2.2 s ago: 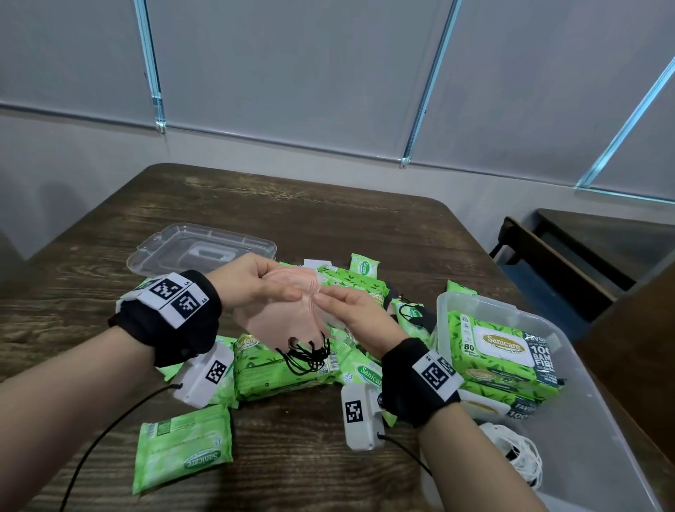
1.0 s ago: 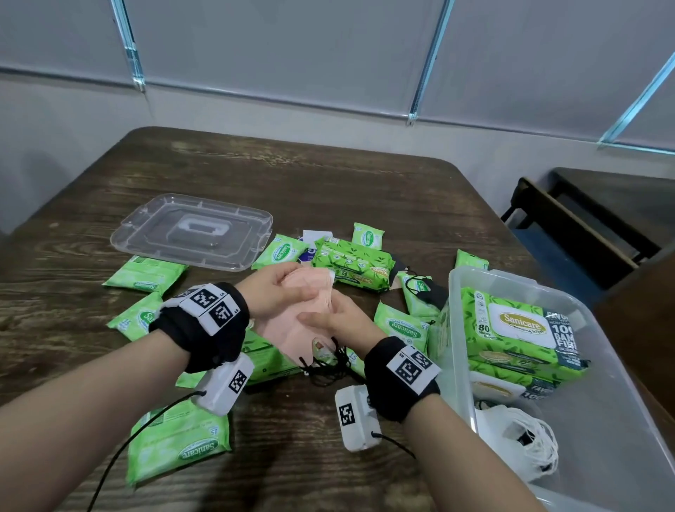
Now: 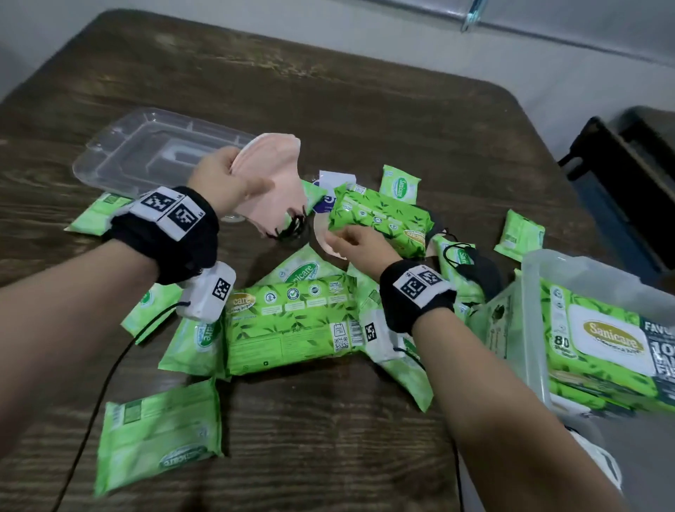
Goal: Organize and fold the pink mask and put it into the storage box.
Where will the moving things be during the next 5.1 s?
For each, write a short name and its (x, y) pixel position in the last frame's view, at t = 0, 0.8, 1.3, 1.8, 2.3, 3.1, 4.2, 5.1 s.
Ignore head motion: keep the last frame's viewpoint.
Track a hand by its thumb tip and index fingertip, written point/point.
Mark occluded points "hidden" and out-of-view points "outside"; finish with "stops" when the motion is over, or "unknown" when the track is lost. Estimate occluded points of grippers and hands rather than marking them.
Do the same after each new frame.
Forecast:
stack of pink masks: (272, 182) (270, 188) (297, 211) (266, 189) (269, 260) (297, 268) (323, 209) (319, 230)
pink mask: (327, 234) (337, 236) (367, 258) (354, 254) (290, 333) hidden hidden hidden
pink mask: hidden hidden hidden hidden hidden hidden (407, 249) (378, 263)
left hand: (273, 180)/(260, 163) (274, 180)/(270, 170) (309, 196)/(298, 189) (281, 172)/(258, 173) (294, 278)/(289, 263) (278, 213)/(300, 234) (328, 211)/(320, 194) (330, 238)/(320, 216)
right hand: (327, 238)/(331, 244) (355, 246)/(357, 247) (386, 238)/(397, 250) (388, 272)/(380, 270) (332, 295)/(334, 306) (324, 231)/(321, 248) (416, 249)/(424, 250) (393, 258)/(403, 264)

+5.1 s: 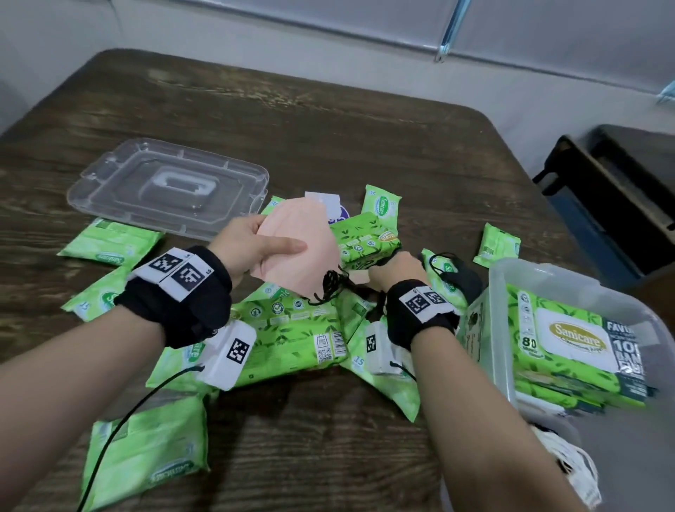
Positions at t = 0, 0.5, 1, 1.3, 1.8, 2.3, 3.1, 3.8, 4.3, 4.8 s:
stack of pink masks: (299, 246) (247, 418) hidden hidden hidden hidden hidden hidden hidden outside
pink mask: (361, 277) (380, 275) (328, 311) (304, 337) (327, 339) (458, 306) hidden hidden hidden hidden
left hand: (308, 252)/(301, 232) (282, 284)/(273, 254) (274, 318)/(287, 300) (300, 396)/(317, 318) (317, 344)/(272, 347) (491, 334)/(438, 311) outside/(631, 331) (622, 424)/(637, 348) (561, 396)/(603, 349) (608, 407)/(560, 360)
right hand: (375, 271)/(384, 276) (402, 297)/(412, 297) (365, 315)/(357, 318) (339, 334)/(342, 344) (379, 292)/(358, 315) (471, 335)/(477, 327) (662, 338)/(622, 335) (628, 345)/(598, 330) (596, 348)/(567, 327) (574, 400)/(546, 359)

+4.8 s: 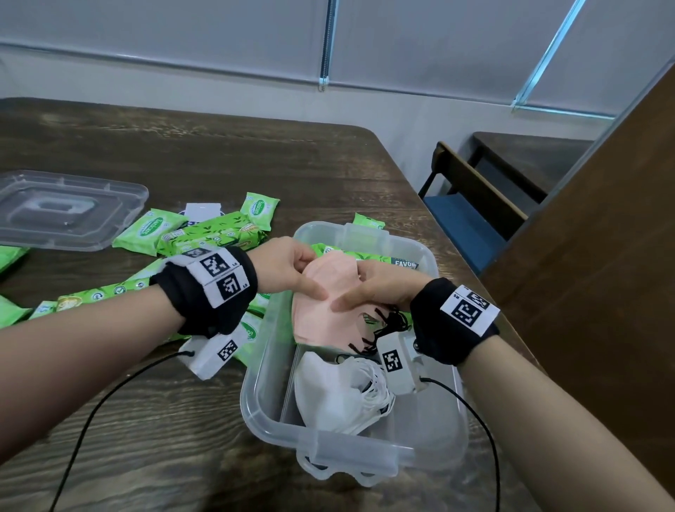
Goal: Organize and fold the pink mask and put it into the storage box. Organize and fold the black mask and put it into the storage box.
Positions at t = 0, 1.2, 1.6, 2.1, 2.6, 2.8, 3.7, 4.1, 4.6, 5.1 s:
stack of pink masks: (332, 304) (322, 396) (324, 401) (165, 399) stops
pink mask: hidden hidden hidden hidden hidden hidden (327, 295) (319, 293) (324, 281) (299, 265)
black mask: (330, 256) (330, 256) (330, 256) (330, 256) (330, 256) (330, 256) (330, 256) (330, 256) (336, 265) (306, 224)
clear plastic storage box: (355, 357) (355, 357) (355, 357) (334, 357) (247, 357) (201, 357) (154, 354) stops
left hand: (334, 302)/(325, 283) (297, 277)/(297, 229) (297, 277)/(291, 229) (276, 279)/(268, 269) (197, 281)/(184, 257) (165, 279)/(148, 258) (143, 215)/(131, 206) (144, 219)/(132, 219) (145, 220)/(134, 219) (132, 231)/(117, 212)
right hand: (329, 309)/(324, 288) (334, 398)/(339, 364) (314, 372)/(328, 371) (388, 283)/(398, 268) (344, 314)/(343, 308) (300, 307)/(311, 304) (325, 285)/(329, 280) (313, 300)/(336, 265) (329, 279)/(331, 282) (313, 238)/(313, 245)

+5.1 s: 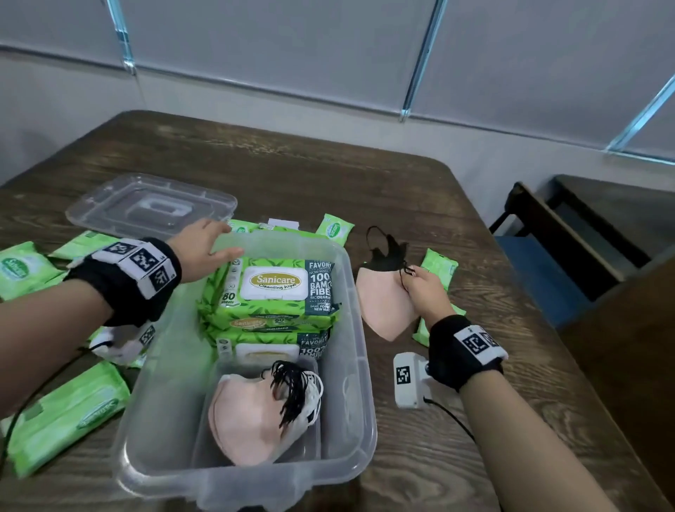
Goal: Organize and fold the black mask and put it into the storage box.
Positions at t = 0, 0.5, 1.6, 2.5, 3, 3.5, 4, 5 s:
pink mask: (384, 302) (378, 280) (345, 325) (388, 261) (422, 280) (383, 253) (346, 197) (303, 161)
black mask: (386, 258) (364, 223) (417, 263) (423, 257) (459, 270) (406, 216) (362, 173) (310, 127)
black mask: hidden hidden hidden hidden hidden hidden (341, 283) (365, 264)
left hand: (240, 249)/(227, 228) (345, 266)/(337, 269) (386, 309)/(369, 282) (416, 249)/(426, 232) (461, 241)/(460, 238) (403, 212)/(397, 201) (357, 164)/(350, 160) (304, 118)/(301, 117)
right hand: (400, 277)/(403, 285) (389, 237)/(405, 251) (431, 258)/(433, 249) (442, 274)/(429, 245) (442, 256)/(438, 245) (417, 239)/(414, 252) (348, 293)/(344, 280) (383, 258)/(380, 264)

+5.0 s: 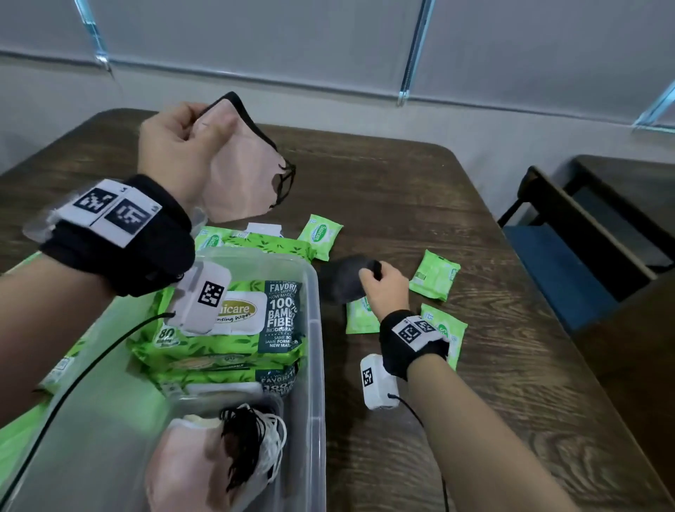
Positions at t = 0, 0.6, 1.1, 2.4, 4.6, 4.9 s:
stack of pink masks: (190, 467) (190, 467) (190, 467) (190, 467) (190, 488) (196, 485)
pink mask: (241, 167) (260, 338) (215, 380) (172, 345) hidden hidden
black mask: (251, 121) (307, 328) (270, 328) (246, 300) (271, 342) (273, 342)
black mask: (344, 279) (340, 278) (250, 283) hidden hidden hidden
left hand: (234, 111)/(229, 110) (298, 293)/(289, 278) (249, 313)/(235, 317) (192, 284)/(167, 285) (175, 459)/(178, 445) (178, 508)/(186, 431)
right hand: (364, 271)/(362, 278) (331, 273)/(334, 286) (261, 297)/(236, 269) (241, 279)/(250, 300) (285, 305)/(292, 322) (290, 305)/(297, 321)

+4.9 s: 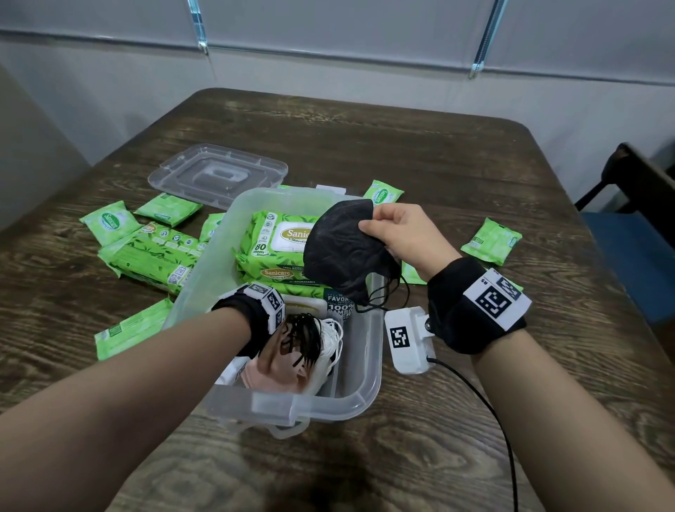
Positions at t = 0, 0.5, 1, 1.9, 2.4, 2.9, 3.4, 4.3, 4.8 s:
stack of pink masks: (274, 367) (281, 365) (279, 365) (279, 321) (246, 261) (255, 238) (269, 229) (171, 153) (176, 147)
black mask: (346, 249) (346, 252) (345, 252) (359, 219) (355, 211) (346, 271) hidden hidden hidden
black mask: hidden hidden hidden hidden (289, 364) (289, 364) (289, 364) (289, 364) (273, 376)
stack of white masks: (327, 348) (337, 345) (334, 342) (315, 311) (301, 259) (312, 255) (294, 316) (204, 112) (193, 84)
left hand: (264, 373)/(268, 329) (272, 375)/(288, 349) (269, 376)/(309, 342) (280, 299)/(289, 277) (239, 235)/(281, 208) (251, 216)/(286, 183) (285, 205)/(303, 184) (179, 173)/(198, 118) (189, 159)/(196, 118)
right hand: (360, 224)/(368, 232) (361, 226)/(365, 236) (358, 227)/(360, 236) (381, 198)/(382, 202) (366, 191)/(365, 207) (308, 207)/(290, 218) (291, 231)/(275, 214) (270, 309)/(278, 308) (273, 360)/(270, 346)

